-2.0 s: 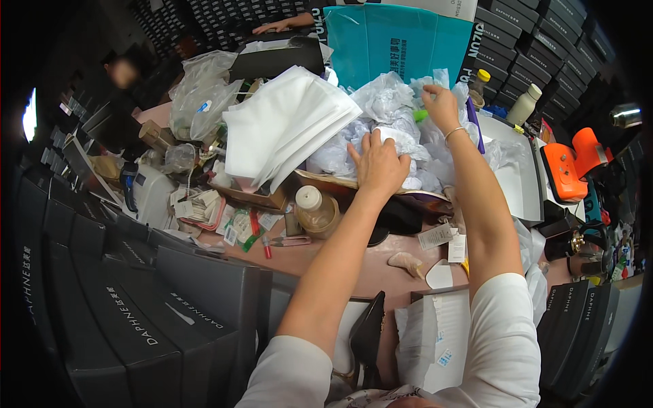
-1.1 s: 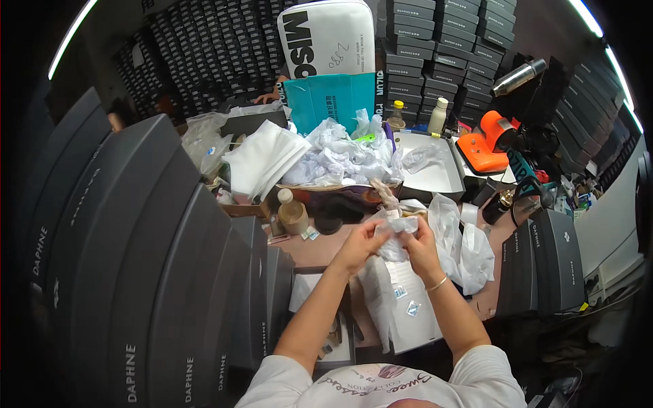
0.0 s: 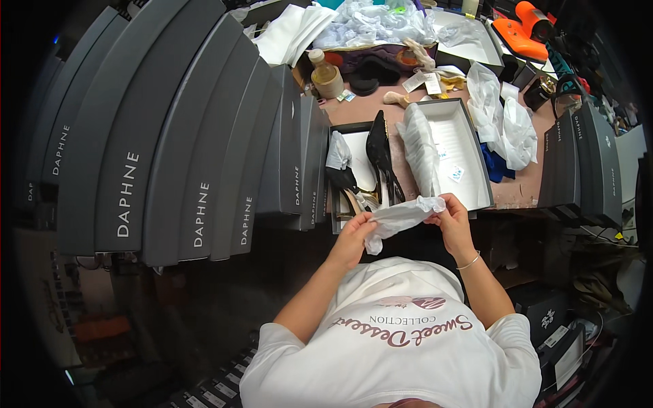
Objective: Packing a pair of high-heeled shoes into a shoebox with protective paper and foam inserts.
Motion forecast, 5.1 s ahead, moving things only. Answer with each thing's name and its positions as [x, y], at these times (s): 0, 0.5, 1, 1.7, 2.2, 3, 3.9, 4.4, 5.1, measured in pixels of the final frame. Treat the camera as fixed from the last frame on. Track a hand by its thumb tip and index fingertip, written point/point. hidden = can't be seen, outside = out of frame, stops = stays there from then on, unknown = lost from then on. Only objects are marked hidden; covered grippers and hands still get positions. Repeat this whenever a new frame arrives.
small white tissue paper sheet: [402, 216] [389, 222] [382, 209] [437, 178] [443, 161] [441, 167] stops
black slingback high heel with gold buckle: [382, 155] [382, 155] [382, 155] [382, 155] [365, 160] [376, 227] [378, 200] [385, 200] [388, 195]
black oval polishing pad: hidden hidden hidden hidden hidden hidden hidden [498, 102] [514, 79]
long crumpled white wrapping paper: [486, 100] [486, 100] [486, 100] [486, 100] [486, 100] [486, 100] [486, 100] [477, 96] [472, 103]
left hand: [378, 223]/[382, 218] [377, 220]/[377, 215] [341, 188]/[347, 186] [350, 160]/[339, 146] [363, 163]/[357, 141] [388, 213]/[401, 241] [365, 174]/[396, 177] [372, 171]/[402, 177] [375, 170]/[400, 171]
right hand: [438, 199]/[434, 202] [409, 219]/[408, 211] [435, 221]/[435, 214] [452, 175]/[451, 169] [451, 157]/[454, 133] [398, 226]/[388, 186] [458, 128]/[465, 116] [470, 124]/[471, 111] [504, 77]/[514, 80]

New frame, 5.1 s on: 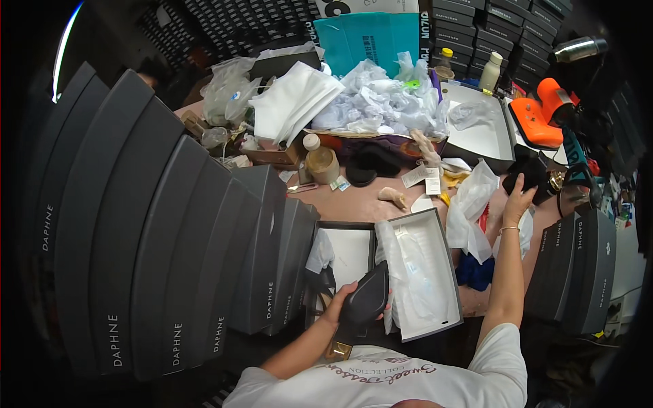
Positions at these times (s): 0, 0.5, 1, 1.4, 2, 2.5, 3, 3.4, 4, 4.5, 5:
black slingback high heel with gold buckle: [364, 304] [362, 309] [354, 297] [343, 296] [341, 340] [331, 338] [330, 339] [336, 340] [322, 312] [336, 314] [387, 272]
black cleaning sponge: [377, 160] [377, 160] [364, 161] [363, 162] [344, 302] [319, 367] [318, 356] [326, 351] [391, 327] [361, 341] [423, 319]
black oval polishing pad: [523, 176] [413, 172] stops
left hand: [354, 282]/[382, 279] [355, 285]/[384, 281] [338, 272]/[369, 267] [321, 267]/[357, 264] [319, 320]/[347, 313] [312, 319]/[345, 315] [311, 320]/[343, 317] [319, 325]/[350, 322] [302, 288]/[332, 292] [313, 298]/[349, 287] [377, 246]/[387, 242]
right hand: [514, 175]/[524, 177] [399, 173]/[400, 163] [364, 168]/[364, 152] [360, 168]/[358, 159] [338, 338]/[340, 337] [331, 375]/[324, 371] [332, 371]/[324, 366] [340, 353]/[337, 347] [392, 347]/[392, 338] [372, 367]/[364, 359] [429, 340]/[429, 329]

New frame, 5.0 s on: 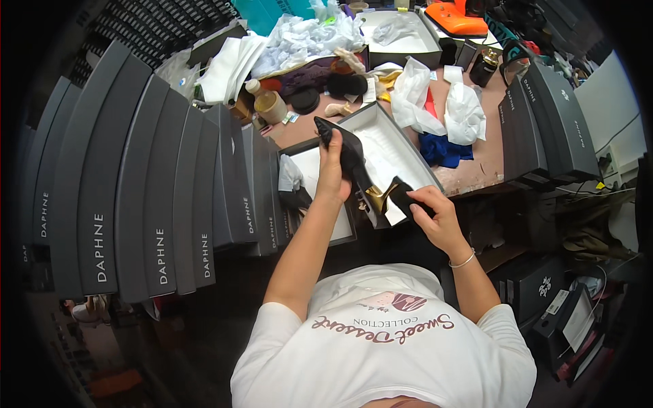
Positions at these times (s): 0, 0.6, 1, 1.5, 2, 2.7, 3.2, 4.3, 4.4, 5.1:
black slingback high heel with gold buckle: [352, 163] [391, 151] [391, 151] [391, 151] [391, 151] [391, 151] [391, 151] [359, 149] [342, 163] [355, 262]
black slingback high heel with gold heel: [294, 192] [301, 193] [306, 204] [320, 208] [329, 225] [311, 196] [304, 190] [312, 191] stops
black cleaning sponge: [403, 196] [365, 216] [377, 213] [384, 194] [354, 221] [363, 225] [377, 224] [436, 116] stops
left hand: [331, 135]/[344, 139] [310, 207]/[285, 189] [309, 225]/[327, 215] [321, 229]/[332, 235] [330, 239]/[333, 247] [319, 212]/[330, 212] [304, 204]/[304, 193] [338, 180]/[352, 167] [332, 177]/[355, 165] [332, 243]/[366, 242]
right hand: [415, 211]/[410, 198] [381, 223]/[376, 209] [389, 218]/[384, 205] [397, 201]/[395, 188] [368, 236]/[355, 224] [380, 237]/[371, 222] [391, 239]/[385, 226] [375, 182]/[369, 167] [364, 196]/[359, 181] [398, 154]/[401, 150]

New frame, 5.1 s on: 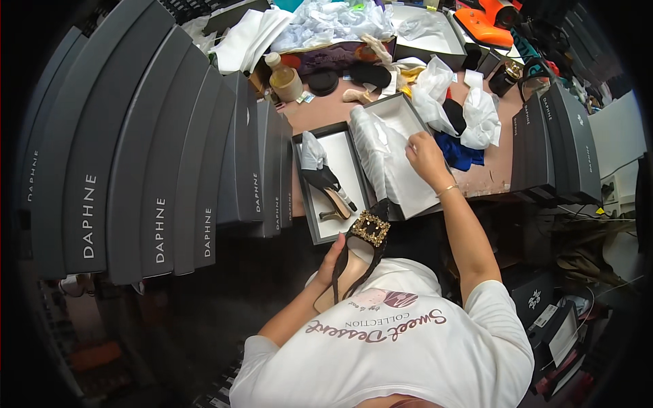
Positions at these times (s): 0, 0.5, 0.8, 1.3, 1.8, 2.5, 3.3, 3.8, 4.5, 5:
small white tissue paper sheet: [400, 158] [374, 209] [362, 210] [354, 219] [350, 230] [351, 231] [364, 243] [355, 227] [361, 197] [339, 191]
black slingback high heel with gold buckle: [359, 253] [375, 268] [371, 265] [365, 258] [362, 254] [358, 252] [348, 269] [341, 261] [342, 238] [353, 231]
left hand: [338, 232]/[371, 233] [357, 235]/[363, 225] [349, 237]/[357, 229] [360, 251]/[369, 232] [354, 247]/[357, 225] [346, 243]/[347, 222] [347, 241]/[355, 221] [344, 240]/[343, 213] [331, 229]/[329, 200] [344, 219]/[332, 196]
right hand: [410, 147]/[413, 144] [394, 228]/[387, 225] [388, 217]/[381, 218] [394, 214]/[383, 206] [395, 232]/[397, 234] [394, 226]/[395, 225] [382, 250]/[365, 244] [382, 243]/[384, 226] [391, 187]/[388, 185] [350, 211]/[344, 203]

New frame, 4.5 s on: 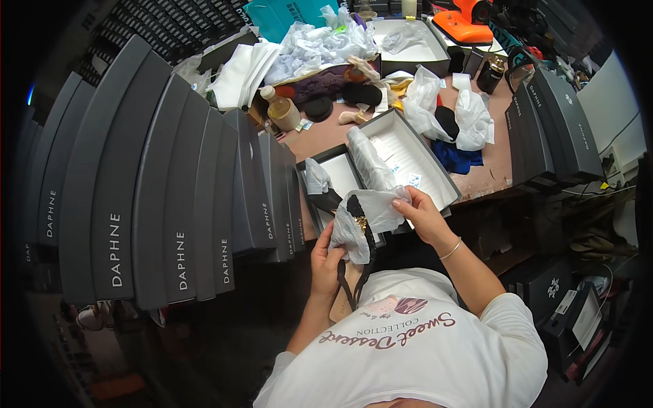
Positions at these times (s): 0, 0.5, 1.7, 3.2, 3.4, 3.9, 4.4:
small white tissue paper sheet: [367, 214] [345, 212] [357, 212] [349, 203] [344, 203] stops
black slingback high heel with gold buckle: [354, 255] [364, 248] [368, 245] [364, 238] [361, 238] [357, 229] [355, 228]
left hand: [342, 248]/[338, 220] [354, 237]/[340, 217] [361, 234]/[349, 214] [357, 223]/[346, 196] [352, 221]/[341, 197] [350, 219]/[335, 199] [346, 217]/[332, 198]
right hand: [394, 202]/[391, 200] [358, 229]/[351, 222] [377, 193]/[374, 185] [364, 222]/[352, 185] [355, 226]/[343, 189] [329, 65]/[330, 63] [336, 55]/[337, 50]

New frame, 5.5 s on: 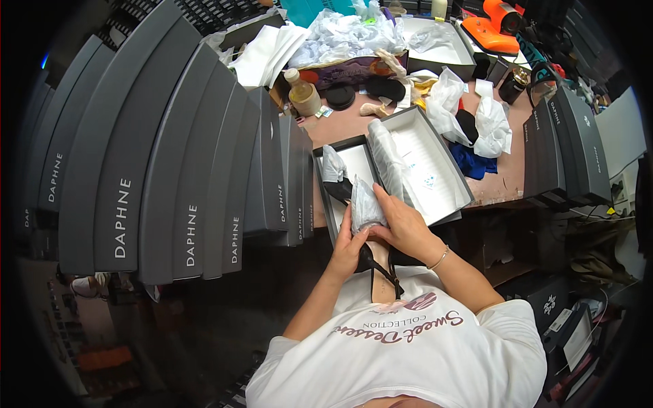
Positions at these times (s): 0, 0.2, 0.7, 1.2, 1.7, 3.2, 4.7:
small white tissue paper sheet: [365, 207] [365, 206] [348, 172] [394, 154] [400, 151] [397, 156] [392, 168]
black slingback high heel with gold buckle: [377, 245] [376, 243] [368, 210] [409, 185] [407, 171] [406, 179] [404, 204]
black slingback high heel with gold heel: [337, 182] [337, 182] [337, 186] [338, 190] [346, 190] [356, 191] [363, 211]
left hand: [367, 228]/[358, 203] [368, 230]/[356, 203] [350, 195]/[335, 173] [347, 204]/[322, 189] [346, 211]/[345, 200] [361, 202]/[350, 193] [375, 226]/[385, 214]
right hand: [376, 227]/[377, 188] [376, 221]/[376, 189] [378, 235]/[383, 192] [422, 182]/[421, 171] [398, 199]/[397, 185] [410, 197]/[413, 184] [419, 205]/[390, 210]

